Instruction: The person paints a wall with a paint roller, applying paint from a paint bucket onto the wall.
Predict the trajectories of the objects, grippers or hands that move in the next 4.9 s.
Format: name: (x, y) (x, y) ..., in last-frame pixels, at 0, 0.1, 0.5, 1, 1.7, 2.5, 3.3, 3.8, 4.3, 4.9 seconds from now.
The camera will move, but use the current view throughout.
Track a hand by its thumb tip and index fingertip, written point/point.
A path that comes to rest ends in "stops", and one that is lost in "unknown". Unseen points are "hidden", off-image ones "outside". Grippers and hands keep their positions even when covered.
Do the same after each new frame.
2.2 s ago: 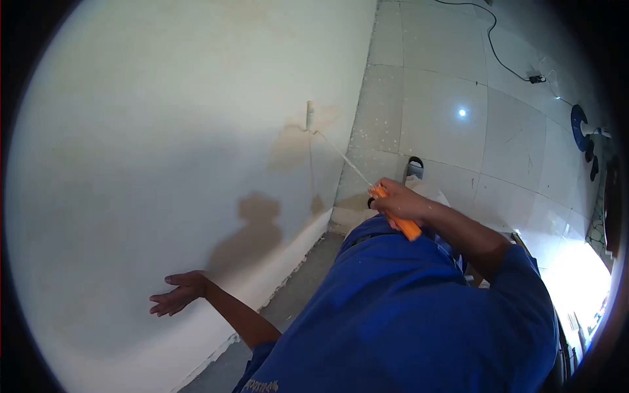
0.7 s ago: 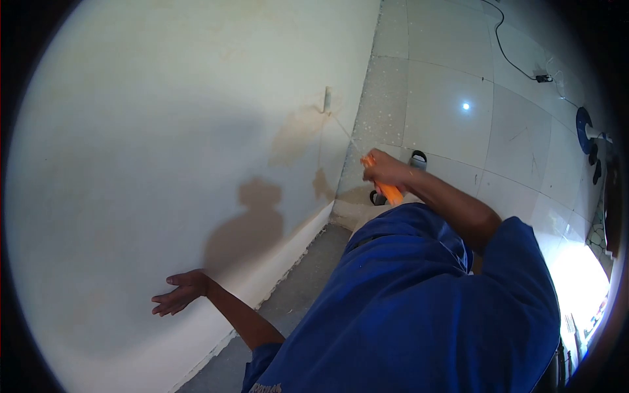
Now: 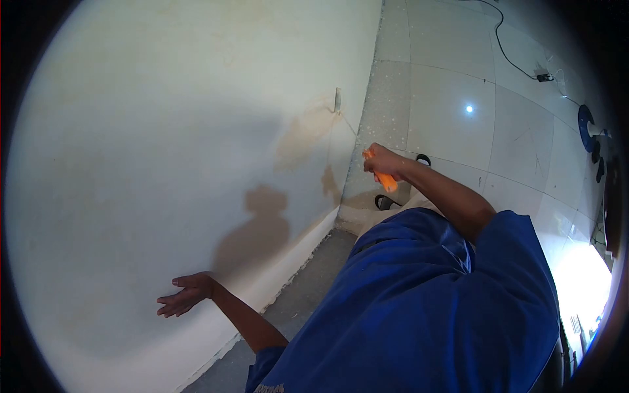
paint roller with orange handle: (358, 138) (358, 153) (361, 148) (358, 151) (358, 148) (357, 145) (357, 132) (356, 147) (363, 158) (360, 170)
right hand: (365, 170)/(367, 159) (372, 193)/(373, 179) (374, 187)/(374, 174) (365, 189)/(366, 176) (366, 181)/(368, 169) (363, 178)/(365, 167) (362, 163)/(364, 153) (368, 187)/(368, 172) (385, 204)/(383, 187) (381, 208)/(379, 194)

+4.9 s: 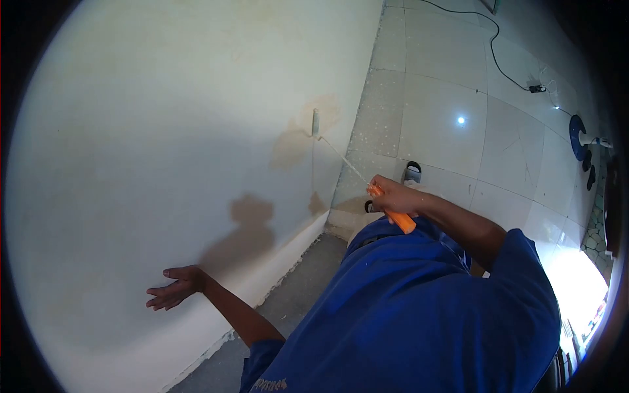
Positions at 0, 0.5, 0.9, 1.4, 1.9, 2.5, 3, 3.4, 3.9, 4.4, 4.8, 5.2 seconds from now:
paint roller with orange handle: (354, 169) (357, 166) (354, 158) (350, 169) (351, 186) (350, 183) (351, 186) (353, 186) (347, 180) (349, 178) (350, 172) (352, 171)
right hand: (373, 205)/(371, 193) (375, 199)/(372, 188) (362, 188)/(362, 178) (360, 203)/(359, 191) (364, 214)/(362, 205) (364, 214)/(362, 204) (367, 216)/(363, 205) (371, 219)/(368, 207) (362, 215)/(359, 202) (365, 216)/(362, 201) (361, 205)/(362, 194) (369, 213)/(369, 199)

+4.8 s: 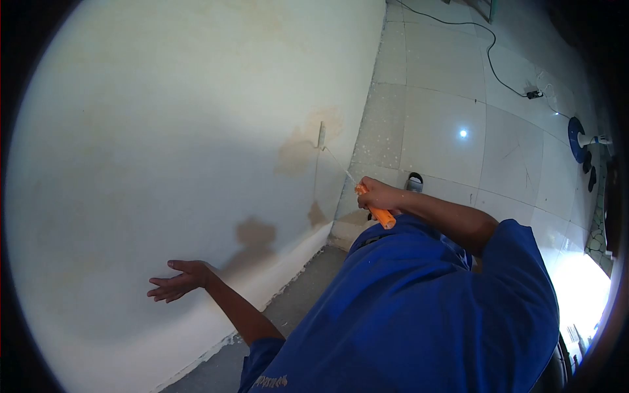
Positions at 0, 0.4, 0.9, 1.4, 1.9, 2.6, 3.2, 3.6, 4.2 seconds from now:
paint roller with orange handle: (349, 174) (349, 171) (349, 169) (346, 153) (346, 148) (347, 147) (344, 144) (348, 153) (345, 134)
right hand: (359, 205)/(360, 195) (366, 211)/(366, 198) (362, 209)/(362, 195) (355, 189)/(355, 177) (356, 184)/(356, 171) (360, 186)/(360, 172) (354, 177)/(355, 166) (356, 186)/(357, 177) (355, 163)/(356, 154)

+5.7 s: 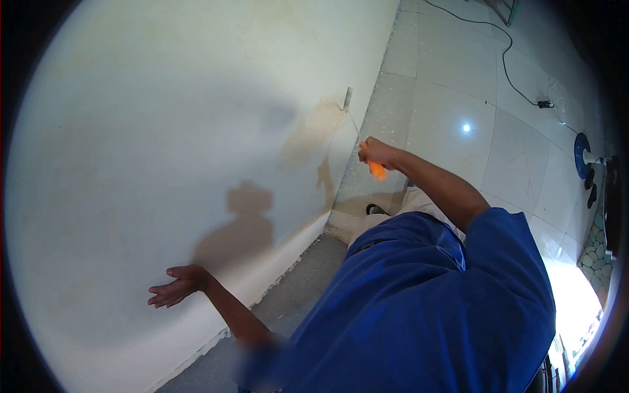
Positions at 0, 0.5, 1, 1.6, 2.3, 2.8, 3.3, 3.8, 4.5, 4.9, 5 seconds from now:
paint roller with orange handle: (359, 133) (363, 184) (364, 168) (360, 176) (364, 185) (369, 177) (373, 200) (370, 206) (374, 213) (368, 191) (367, 178)
right hand: (360, 159)/(361, 151) (392, 239)/(383, 218) (382, 212)/(373, 181) (381, 226)/(371, 187) (389, 236)/(375, 195) (393, 226)/(379, 189) (406, 243)/(388, 206) (402, 249)/(383, 212) (402, 255)/(385, 217) (383, 226)/(373, 196) (376, 213)/(370, 186)

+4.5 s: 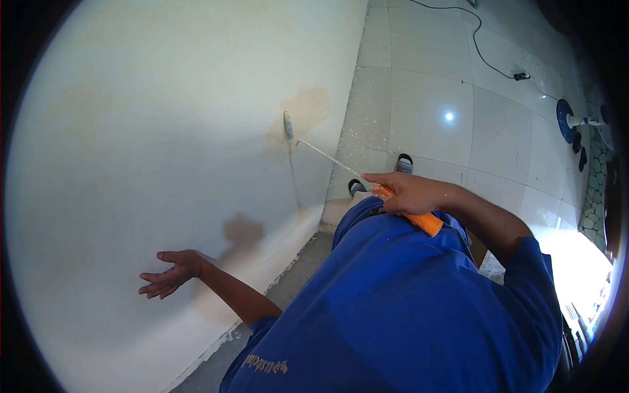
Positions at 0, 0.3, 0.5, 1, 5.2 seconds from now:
paint roller with orange handle: (353, 172) (347, 160) (346, 151) (347, 163) (339, 135)
right hand: (386, 208)/(365, 177) (366, 190)/(353, 165) (359, 181)/(350, 159) (370, 194)/(355, 169) (348, 166)/(342, 143)

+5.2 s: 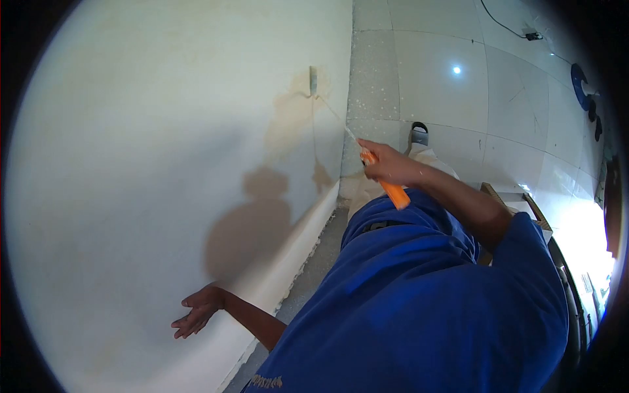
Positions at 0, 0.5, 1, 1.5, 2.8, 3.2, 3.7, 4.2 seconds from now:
paint roller with orange handle: (352, 135) (358, 133) (355, 136) (355, 136) (351, 133) (354, 130) (355, 127) (351, 111)
right hand: (367, 174)/(357, 141) (377, 173)/(363, 143) (371, 173)/(360, 144) (371, 178)/(360, 145) (376, 183)/(360, 142) (373, 176)/(359, 138) (372, 170)/(360, 136) (364, 148)/(355, 121)

